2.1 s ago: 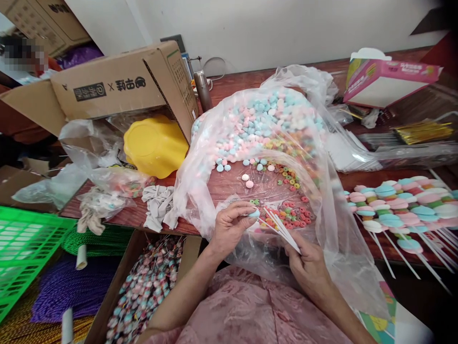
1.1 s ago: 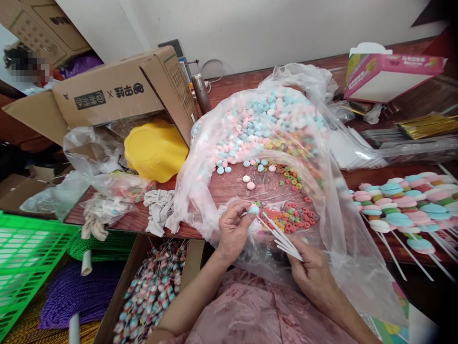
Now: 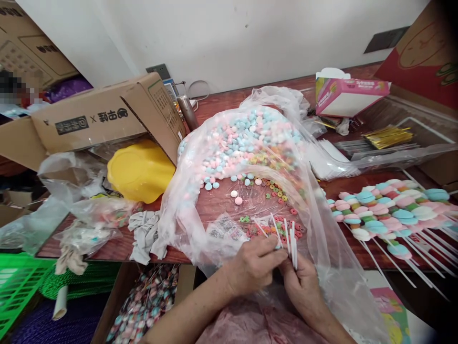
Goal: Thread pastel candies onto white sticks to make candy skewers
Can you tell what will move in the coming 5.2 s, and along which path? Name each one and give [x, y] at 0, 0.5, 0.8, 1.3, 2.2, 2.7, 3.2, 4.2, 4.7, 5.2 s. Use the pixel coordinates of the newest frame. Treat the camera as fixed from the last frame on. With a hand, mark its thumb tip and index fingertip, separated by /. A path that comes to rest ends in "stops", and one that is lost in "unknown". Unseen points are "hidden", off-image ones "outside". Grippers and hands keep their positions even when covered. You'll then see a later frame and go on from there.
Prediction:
bunch of white sticks: [291, 245] [305, 232] [308, 232] [312, 234] [301, 238] [298, 259] [289, 267] [317, 234] [309, 237] [308, 238]
white skewer stick: [279, 239] [283, 228] [284, 229] [287, 228] [283, 234] [278, 240] [273, 248] [295, 229] [291, 233] [291, 235]
pink and blue macaron candy: [276, 243] [285, 230] [285, 230] [288, 230] [283, 234] [283, 244] [277, 251] [298, 234] [294, 236] [294, 237]
green candy ring: hidden hidden hidden hidden [263, 199] [251, 223] [254, 236] [293, 227] [287, 231] [287, 232]
left hand: [275, 259]/[291, 258] [243, 185]/[249, 186] [247, 193]/[257, 191] [255, 191]/[255, 196] [268, 216]/[269, 203] [258, 230]/[253, 218] [258, 243]/[257, 230] [233, 211]/[233, 209] [220, 198]/[221, 197] [219, 183]/[221, 185]
right hand: [279, 253]/[269, 249] [290, 241]/[285, 243] [291, 241]/[291, 254] [293, 241]/[290, 252] [289, 247]/[280, 241] [299, 265]/[285, 250] [297, 273]/[277, 257] [299, 243]/[295, 245] [298, 246]/[293, 247] [297, 249]/[290, 242]

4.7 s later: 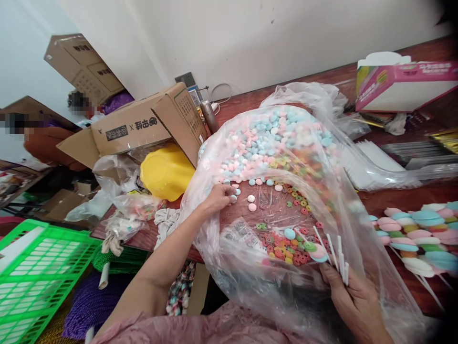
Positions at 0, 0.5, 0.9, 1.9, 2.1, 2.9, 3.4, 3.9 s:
bunch of white sticks: [339, 258] [337, 259] [335, 262] [332, 275] [319, 281] [303, 284] [310, 276] [315, 280]
white skewer stick: [316, 250] [316, 252] [315, 252] [311, 259] [299, 264] [289, 265] stops
pink and blue macaron candy: [318, 254] [319, 255] [318, 256] [316, 264] [303, 269] [296, 272] stops
green candy ring: [311, 247] [311, 248] [309, 249] [304, 254] [293, 259] [288, 262] [286, 262] [285, 260]
blue and white macaron candy: hidden hidden [242, 205] [270, 232] [267, 239] [261, 242] [270, 250] [273, 242]
left hand: [237, 201]/[238, 200] [237, 186]/[239, 189] [246, 205]/[247, 209] [273, 240]/[273, 225] [272, 248]/[269, 230] [267, 251]/[263, 237] [272, 258]/[274, 252] [274, 252]/[275, 246]
right hand: [323, 267]/[317, 267] [322, 269]/[313, 260] [323, 271]/[312, 258] [324, 279]/[311, 266] [320, 287]/[300, 272] [317, 297]/[297, 279] [301, 287]/[292, 288] [296, 286]/[301, 305]

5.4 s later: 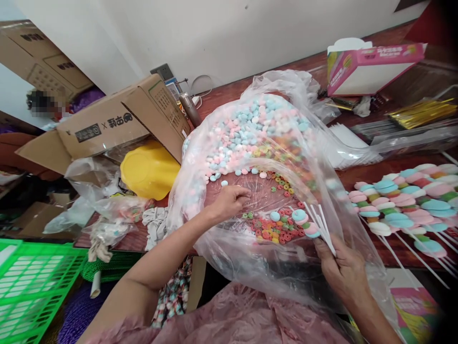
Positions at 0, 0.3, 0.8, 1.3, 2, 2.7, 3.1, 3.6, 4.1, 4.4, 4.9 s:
bunch of white sticks: [323, 228] [324, 230] [323, 230] [294, 250] [287, 254] [295, 250] [303, 256] [322, 243] [333, 236] [330, 235] [297, 257]
white skewer stick: [308, 226] [308, 228] [307, 228] [275, 241] [271, 240] [273, 245] [281, 248] [298, 236] [309, 230] [307, 229] [278, 245]
pink and blue macaron candy: [312, 230] [313, 232] [311, 231] [281, 245] [277, 245] [277, 250] [285, 253] [302, 240] [313, 235] [311, 235] [283, 251]
green candy ring: [306, 226] [306, 227] [305, 226] [274, 240] hidden hidden hidden hidden hidden hidden [277, 246]
blue and white macaron candy: [299, 217] [299, 218] [298, 218] [266, 233] [267, 236] [268, 239] [278, 244] [294, 230] [306, 224] [304, 223] [272, 239]
dark red candy ring: hidden hidden hidden [248, 226] [249, 229] [258, 236] [273, 231] [288, 226] [301, 219] [299, 219] [266, 235]
pale pink macaron candy: [232, 199] [232, 199] [232, 199] [232, 199] [232, 199] [232, 199] [232, 199] [232, 199] [239, 193] [239, 199] [238, 220]
right hand: [317, 242]/[314, 251] [317, 243]/[312, 249] [316, 242]/[313, 249] [290, 257]/[280, 256] [295, 262]/[281, 254] [279, 255]/[285, 273] [288, 261]/[282, 265] [303, 252]/[300, 256] [314, 246]/[316, 258] [314, 246]/[310, 250] [294, 262]/[284, 264]

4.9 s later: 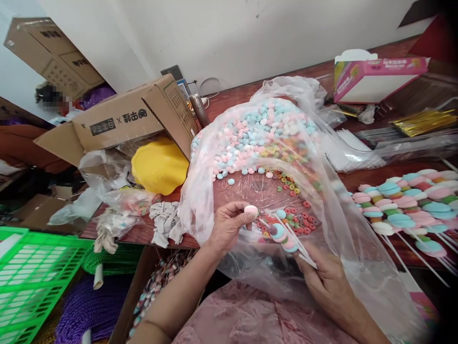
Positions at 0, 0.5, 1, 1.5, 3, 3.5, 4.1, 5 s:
bunch of white sticks: [303, 250] [295, 256] [291, 256] [295, 248] outside [413, 234] [327, 251] [324, 253]
white skewer stick: [285, 239] [279, 245] [276, 243] [276, 234] outside hidden hidden hidden
pink and blue macaron candy: [290, 245] [285, 251] [281, 249] [283, 242] hidden hidden hidden hidden
green candy ring: [284, 240] [279, 246] [275, 244] [277, 236] hidden hidden hidden hidden
blue and white macaron candy: [279, 233] [274, 238] [270, 236] [273, 229] hidden hidden hidden hidden
dark red candy ring: [273, 229] [268, 235] [265, 232] [266, 224] hidden hidden hidden hidden
pale pink macaron candy: [250, 211] [252, 221] [252, 222] [258, 217] hidden hidden hidden hidden
left hand: [258, 215]/[251, 210] [259, 227]/[250, 219] [259, 227]/[254, 225] [259, 227]/[259, 213] [256, 238]/[263, 236] [237, 191]/[238, 199] [245, 175]/[249, 176] [228, 178]/[232, 180]
right hand: [300, 255]/[290, 257] [296, 262]/[287, 262] [292, 262]/[281, 261] [288, 254]/[284, 263] outside unknown

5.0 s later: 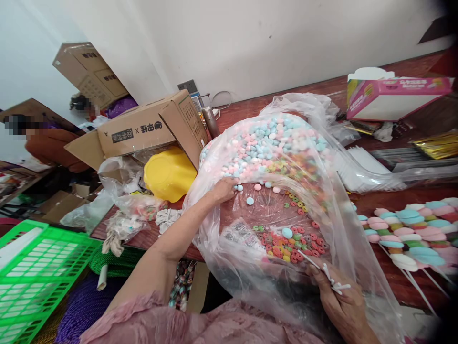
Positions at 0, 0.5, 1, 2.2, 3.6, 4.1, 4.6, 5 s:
bunch of white sticks: [334, 282] [333, 283] [332, 272] [305, 279] [393, 254] [390, 259] [380, 258] [383, 260]
white skewer stick: [311, 261] [310, 261] [305, 254] [286, 259] [353, 236] [349, 234] [343, 235] [345, 235]
light blue macaron candy: [250, 201] [250, 201] [250, 202] [267, 233] [353, 239] [350, 242] [343, 241] [346, 243]
left hand: [234, 190]/[237, 192] [251, 204]/[251, 207] [250, 205]/[252, 206] [269, 241]/[269, 234] [293, 234]/[293, 238] [297, 233]/[305, 240] [287, 220]/[287, 228] [317, 228]/[324, 232]
right hand: [315, 276]/[303, 262] [314, 277]/[302, 261] [313, 268]/[304, 269] [305, 290]/[290, 288] [346, 253]/[340, 263] [347, 258]/[343, 273] [344, 258]/[336, 262] [345, 259]/[339, 273]

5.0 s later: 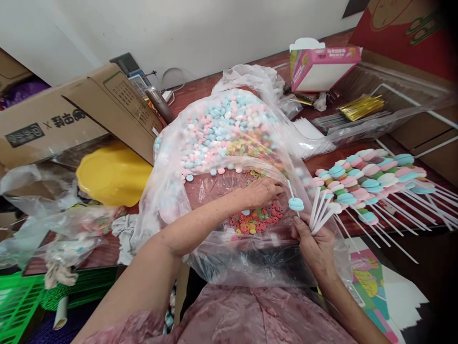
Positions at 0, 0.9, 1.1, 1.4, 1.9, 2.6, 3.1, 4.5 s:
bunch of white sticks: [320, 212] [319, 214] [317, 214] [317, 216] [312, 218] [277, 245] [273, 241] [295, 220]
white skewer stick: [294, 199] [293, 200] [292, 201] [292, 202] [289, 205] [252, 228] [251, 229] [271, 212]
light blue macaron candy: [296, 204] [295, 205] [294, 205] [294, 206] [291, 208] [258, 233] [254, 232] [274, 215]
left hand: [275, 198]/[281, 200] [246, 191]/[250, 193] [251, 193]/[250, 198] [249, 192]/[244, 195] [242, 199]/[245, 203] [235, 224]/[227, 211] [238, 227]/[236, 221] [223, 174]/[224, 178]
right hand: [295, 218]/[292, 231] [293, 221]/[289, 221] [292, 221]/[289, 226] [293, 222]/[290, 229] [292, 224]/[289, 232] [269, 252]/[274, 268] [261, 250]/[265, 265] [276, 231]/[277, 241]

